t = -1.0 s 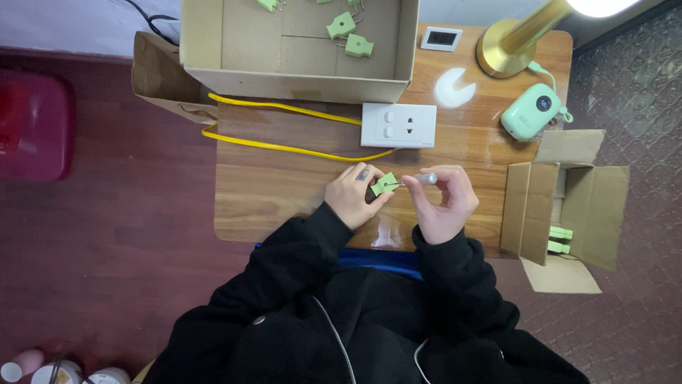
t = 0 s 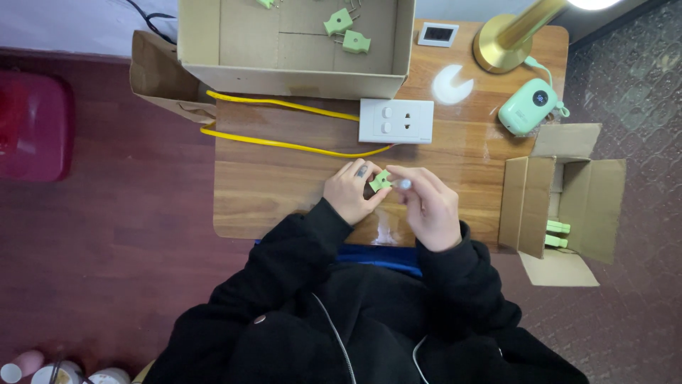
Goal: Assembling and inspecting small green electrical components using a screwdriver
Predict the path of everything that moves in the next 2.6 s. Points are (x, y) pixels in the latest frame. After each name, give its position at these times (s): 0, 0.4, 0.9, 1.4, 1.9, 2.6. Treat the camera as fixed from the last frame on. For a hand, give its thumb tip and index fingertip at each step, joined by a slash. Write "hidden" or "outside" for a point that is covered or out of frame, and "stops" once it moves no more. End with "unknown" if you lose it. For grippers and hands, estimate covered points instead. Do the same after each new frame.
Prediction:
right hand: (407, 179)/(389, 170) (394, 179)/(399, 173) (396, 180)/(395, 177) (395, 178)/(398, 172) (390, 181)/(402, 174) (399, 177)/(392, 170)

